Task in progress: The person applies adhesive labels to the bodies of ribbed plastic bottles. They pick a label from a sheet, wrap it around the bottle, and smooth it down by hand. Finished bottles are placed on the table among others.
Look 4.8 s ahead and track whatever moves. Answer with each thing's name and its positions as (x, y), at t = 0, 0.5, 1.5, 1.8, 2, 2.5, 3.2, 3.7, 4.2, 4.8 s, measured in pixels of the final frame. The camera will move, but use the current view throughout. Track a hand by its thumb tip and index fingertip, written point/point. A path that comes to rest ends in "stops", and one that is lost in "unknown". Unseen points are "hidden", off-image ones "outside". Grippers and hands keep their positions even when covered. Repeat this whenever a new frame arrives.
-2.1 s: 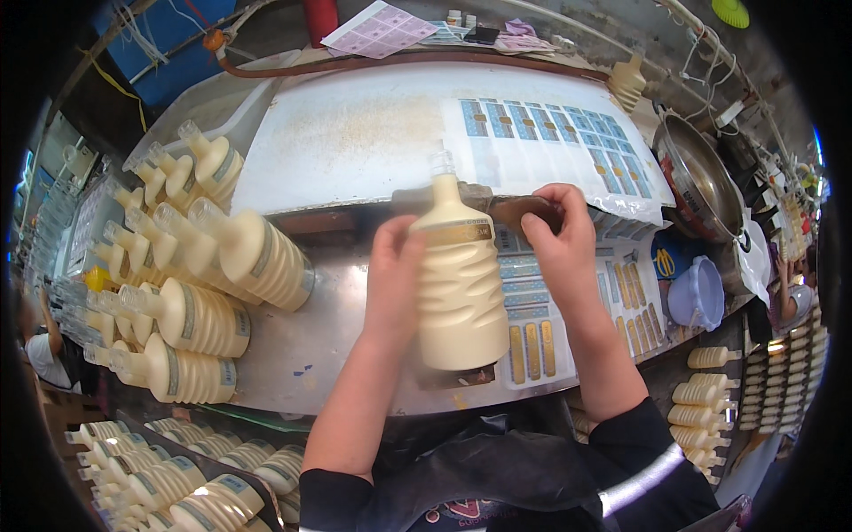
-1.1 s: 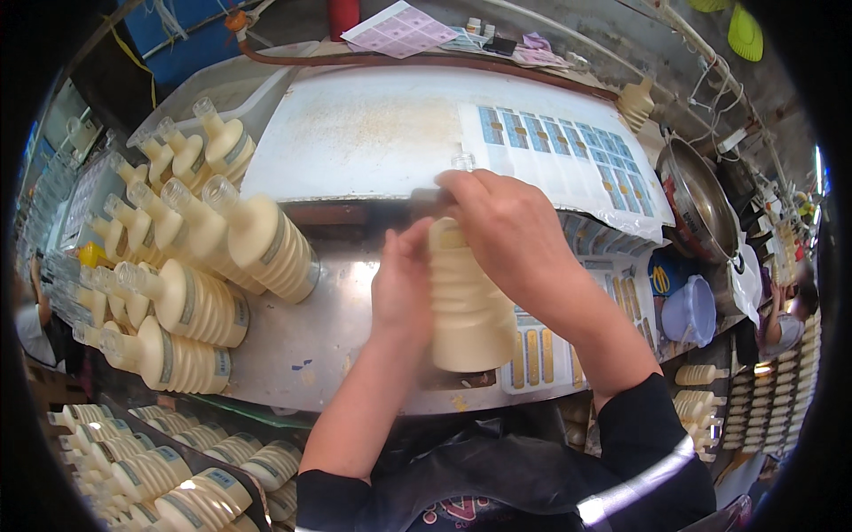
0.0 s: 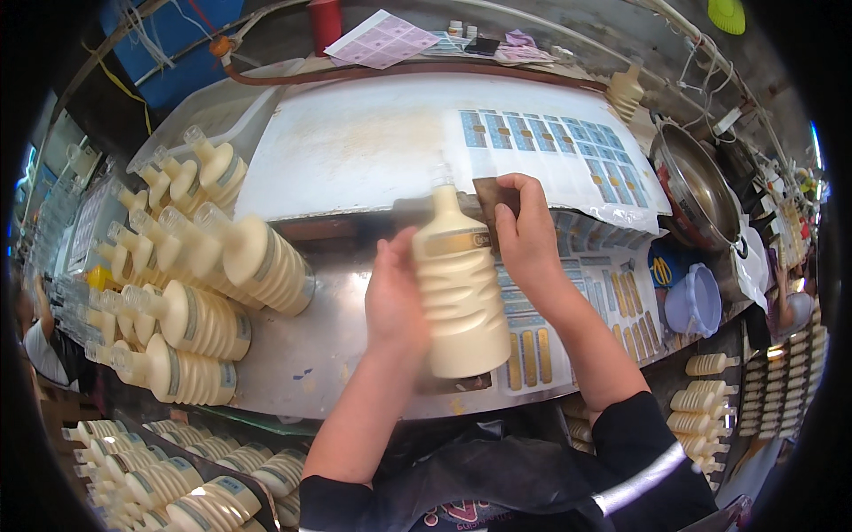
cream ribbed bottle: (459, 287) (454, 291) (450, 286) (473, 295) (473, 261) (457, 281) (467, 262) (445, 290) stops
brown flat scraper: (491, 199) (485, 201) (465, 190) (470, 193) (474, 195) (482, 200) (480, 205) (479, 209) (597, 259) hidden
left hand: (378, 240)/(416, 229) (414, 248)/(407, 233) (472, 315)/(408, 256) (488, 307)/(441, 266) (480, 303)/(452, 274) (470, 308)/(416, 238) (480, 298)/(433, 256) (447, 306)/(394, 243) (440, 335)/(392, 282) (442, 332)/(395, 281)
right hand: (500, 202)/(503, 180) (495, 208)/(498, 184) (476, 201)/(475, 177) (425, 199)/(427, 190) (395, 207)/(397, 201) (491, 213)/(494, 189) (399, 215)/(401, 204) (486, 223)/(497, 187) (607, 211)/(602, 204) (592, 222)/(589, 198)

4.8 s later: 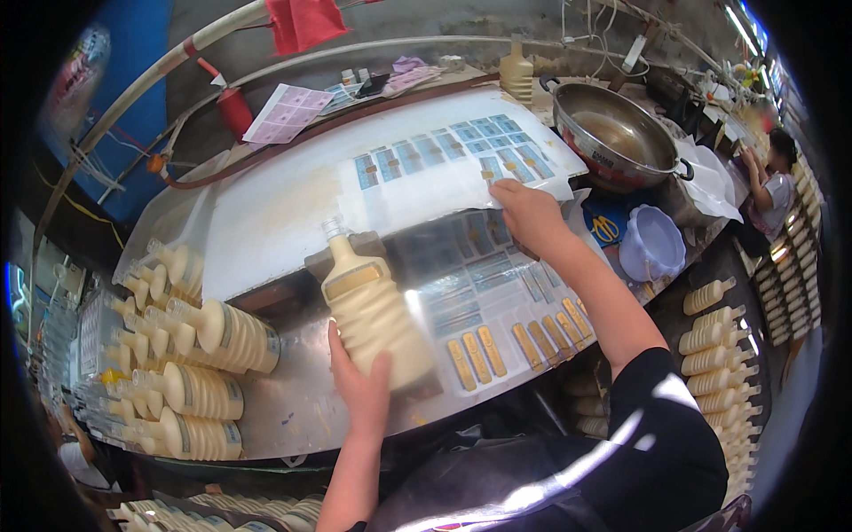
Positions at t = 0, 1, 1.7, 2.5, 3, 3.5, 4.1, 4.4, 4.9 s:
brown flat scraper: hidden (522, 250) (498, 314) (465, 390) stops
blue label with gold emblem: (491, 173) (493, 199) (392, 365) (396, 359) stops
left hand: (382, 355)/(333, 322) (383, 372)/(346, 346) (333, 365)/(353, 342) (370, 358)/(349, 342) (373, 359)/(350, 342) (371, 366)/(349, 343) stops
right hand: (506, 211)/(495, 190) (499, 216)/(493, 210) (403, 398)/(399, 392) (416, 347)/(418, 338) (418, 346)/(415, 337) stops

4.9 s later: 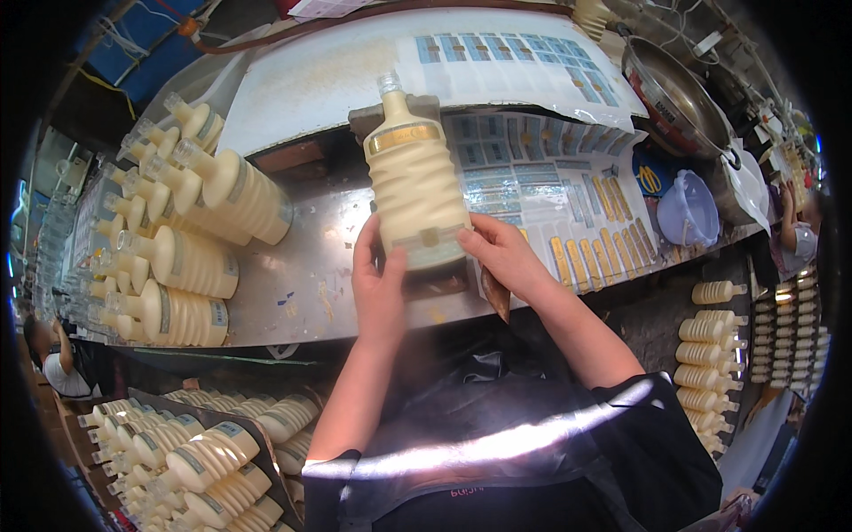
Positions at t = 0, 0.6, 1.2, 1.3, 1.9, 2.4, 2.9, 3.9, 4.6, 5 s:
brown flat scraper: (495, 293) (511, 280) (506, 310) (504, 309) (489, 297) (471, 222) (462, 248) (481, 225) (452, 245) (471, 201)
blue label with gold emblem: (430, 238) (445, 232) (406, 245) (404, 246) (424, 243) (426, 241) (427, 239) (422, 243) (455, 233) (454, 232)
left hand: (400, 248)/(379, 217) (434, 263)/(388, 221) (408, 269)/(377, 227) (408, 268)/(378, 226) (389, 246)/(380, 226) (393, 246)/(376, 222) (379, 247)/(375, 223) (402, 267)/(378, 231) (440, 263)/(394, 221) (444, 267)/(396, 222)
right hand: (459, 233)/(449, 225) (483, 213)/(464, 229) (482, 251)/(453, 228) (482, 252)/(451, 227) (454, 237)/(451, 218) (470, 223)/(465, 206) (457, 261)/(457, 238) (487, 227)/(495, 197) (469, 278)/(461, 268) (477, 223)/(470, 204)

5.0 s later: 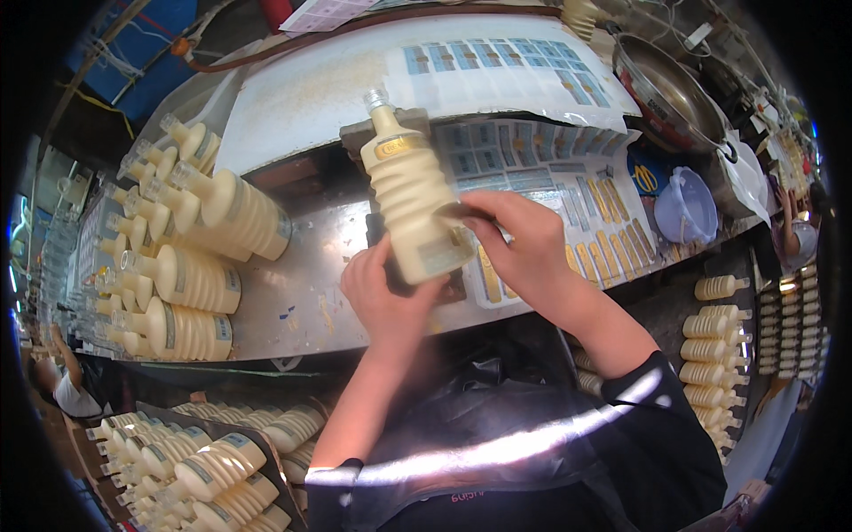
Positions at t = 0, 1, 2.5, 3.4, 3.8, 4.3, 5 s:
brown flat scraper: (462, 213) (421, 260) (474, 268) (475, 256) (463, 217) (463, 244) (432, 140)
blue label with gold emblem: (449, 243) (448, 240) (422, 254) (419, 253) (422, 253) stops
left hand: (440, 277)/(390, 236) (421, 272)/(386, 237) (402, 253)/(371, 230) (386, 257)/(375, 235) (386, 253)/(378, 232) (411, 282)/(372, 240) (417, 276)/(377, 234)
right hand: (469, 235)/(461, 216) (445, 298)/(420, 279) (480, 255)/(483, 240) (482, 242)/(483, 226) (471, 214)/(472, 194) (460, 269)/(454, 254) (444, 145)/(442, 121)

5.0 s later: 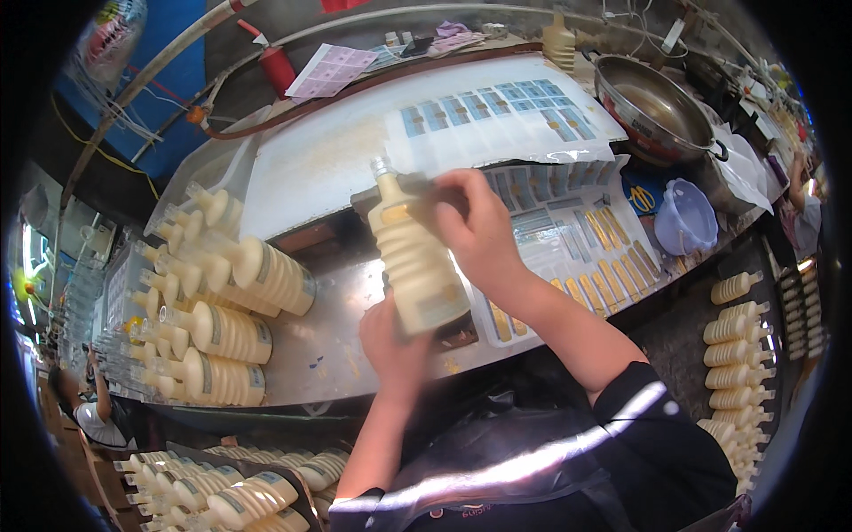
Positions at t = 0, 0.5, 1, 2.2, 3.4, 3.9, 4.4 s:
cream ribbed bottle: (415, 255) (419, 258) (419, 251) (352, 314) (253, 342) stops
brown flat scraper: (431, 202) (456, 234) (497, 249) (532, 322) hidden (700, 464) (719, 403)
cream ribbed bottle: hidden hidden hidden hidden (677, 460) (689, 458) (698, 363)
left hand: (433, 322)/(394, 288) (440, 322)/(399, 287) (440, 318)/(417, 289) (317, 304)/(304, 295) (187, 245)/(165, 245) (323, 233)/(312, 215) (429, 250)/(426, 227)
right hand: (442, 206)/(439, 184) (460, 221)/(461, 206) (500, 225)/(491, 220) (488, 296)/(460, 228) (704, 458)/(706, 464) (718, 451)/(717, 461) (727, 363)/(733, 362)

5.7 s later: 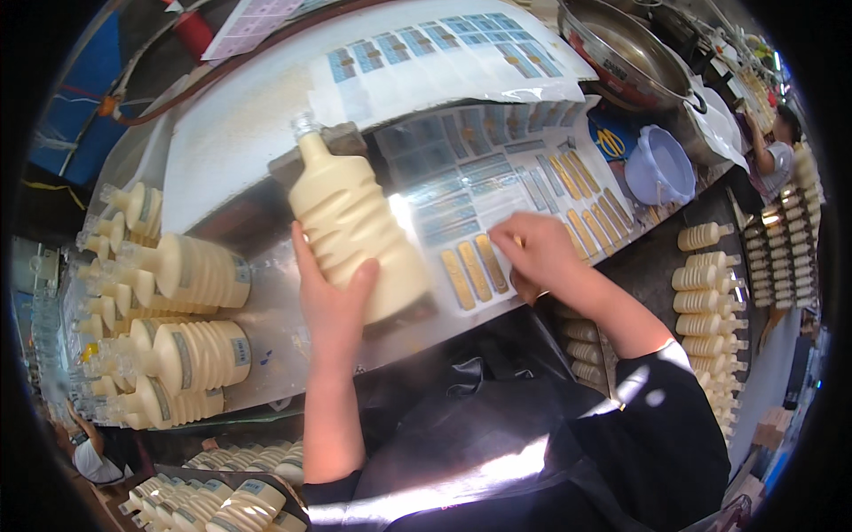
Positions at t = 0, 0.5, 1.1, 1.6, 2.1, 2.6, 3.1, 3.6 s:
brown flat scraper: (524, 286) (522, 308) (516, 344) (445, 252) (405, 232) (399, 236) (411, 225) (407, 233)
gold strip label: (491, 263) (501, 264) (473, 266) (354, 206) (336, 188) stops
left hand: (371, 263)/(296, 223) (442, 315)/(442, 299) (466, 285)/(458, 271) (317, 217)/(317, 225) (301, 202)/(301, 213) (301, 203)/(299, 214) (298, 205)/(293, 210) (297, 188)/(300, 185)
right hand: (496, 240)/(493, 227) (513, 317)/(508, 295) (493, 283)/(479, 256) (381, 195)/(386, 201) (362, 172)/(369, 179) (358, 175)/(365, 182) (367, 166)/(368, 165) (353, 172)/(350, 165)

